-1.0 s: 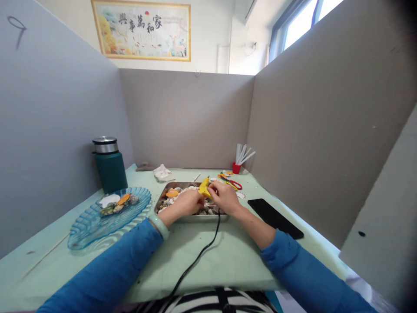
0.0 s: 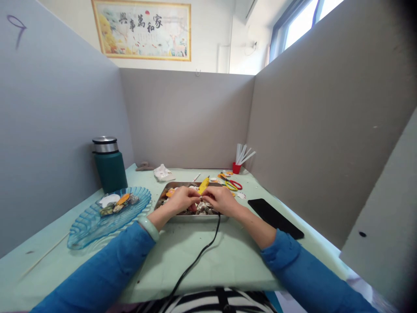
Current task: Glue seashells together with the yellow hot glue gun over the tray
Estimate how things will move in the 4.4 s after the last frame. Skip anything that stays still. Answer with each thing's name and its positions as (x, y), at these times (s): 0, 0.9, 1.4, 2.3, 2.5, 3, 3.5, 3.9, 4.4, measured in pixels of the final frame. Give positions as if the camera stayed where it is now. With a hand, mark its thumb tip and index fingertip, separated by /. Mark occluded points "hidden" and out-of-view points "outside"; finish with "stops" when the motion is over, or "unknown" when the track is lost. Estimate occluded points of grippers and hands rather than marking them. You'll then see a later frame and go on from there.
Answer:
yellow hot glue gun: (204, 185) (205, 188) (213, 173) (209, 186) stops
small brownish seashell: (199, 197) (195, 196) (193, 194) (188, 189) stops
left hand: (201, 200)/(202, 202) (197, 197)/(196, 199) (194, 196)/(194, 197) (188, 190)/(188, 191) stops
right hand: (204, 197)/(203, 199) (210, 197)/(211, 191) (211, 184)/(209, 180) (204, 198)/(212, 204) (203, 199)/(210, 205) (203, 199)/(210, 205) (204, 199)/(209, 204) (203, 198)/(208, 203) (204, 198)/(213, 205)

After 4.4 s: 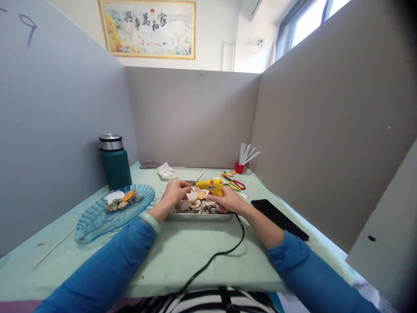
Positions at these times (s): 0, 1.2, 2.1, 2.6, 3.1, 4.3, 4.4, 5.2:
yellow hot glue gun: (213, 185) (214, 185) (213, 185) (213, 185) (213, 185) (206, 185) stops
right hand: (207, 197)/(217, 204) (207, 197)/(214, 204) (207, 197)/(216, 205) (207, 196)/(215, 204) (207, 197)/(215, 204) (209, 190)/(210, 185) (208, 191)/(209, 185) (204, 202)/(203, 201)

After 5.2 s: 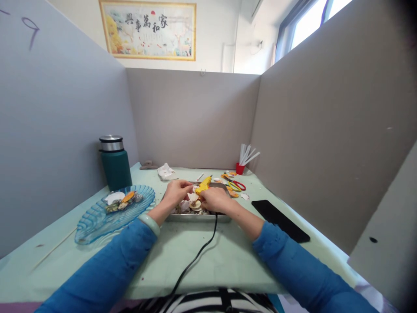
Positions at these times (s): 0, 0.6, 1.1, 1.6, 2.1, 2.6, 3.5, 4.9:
left hand: (193, 187)/(193, 188) (196, 189)/(197, 190) (198, 190)/(199, 191) (200, 190)/(200, 191) (200, 191)/(200, 191) (200, 189)/(200, 189) (200, 190)/(202, 189) (205, 196)/(203, 193)
right hand: (204, 203)/(203, 202) (207, 189)/(205, 184) (204, 188)/(201, 185) (201, 191)/(200, 190) (203, 190)/(200, 188) (201, 192)/(200, 189) (201, 192)/(203, 191) (201, 198)/(200, 198)

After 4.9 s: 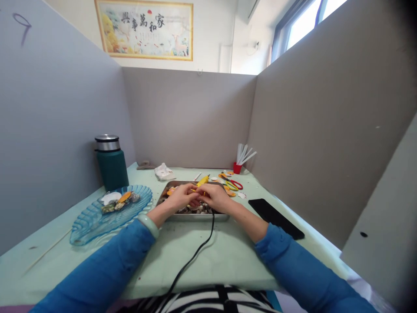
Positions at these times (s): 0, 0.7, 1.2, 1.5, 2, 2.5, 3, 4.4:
right hand: (198, 197)/(198, 197) (200, 194)/(197, 192) (200, 194)/(198, 188) (199, 194)/(198, 189) (198, 196)/(200, 194) (199, 193)/(201, 194) (200, 191)/(202, 197) (199, 193)/(202, 197)

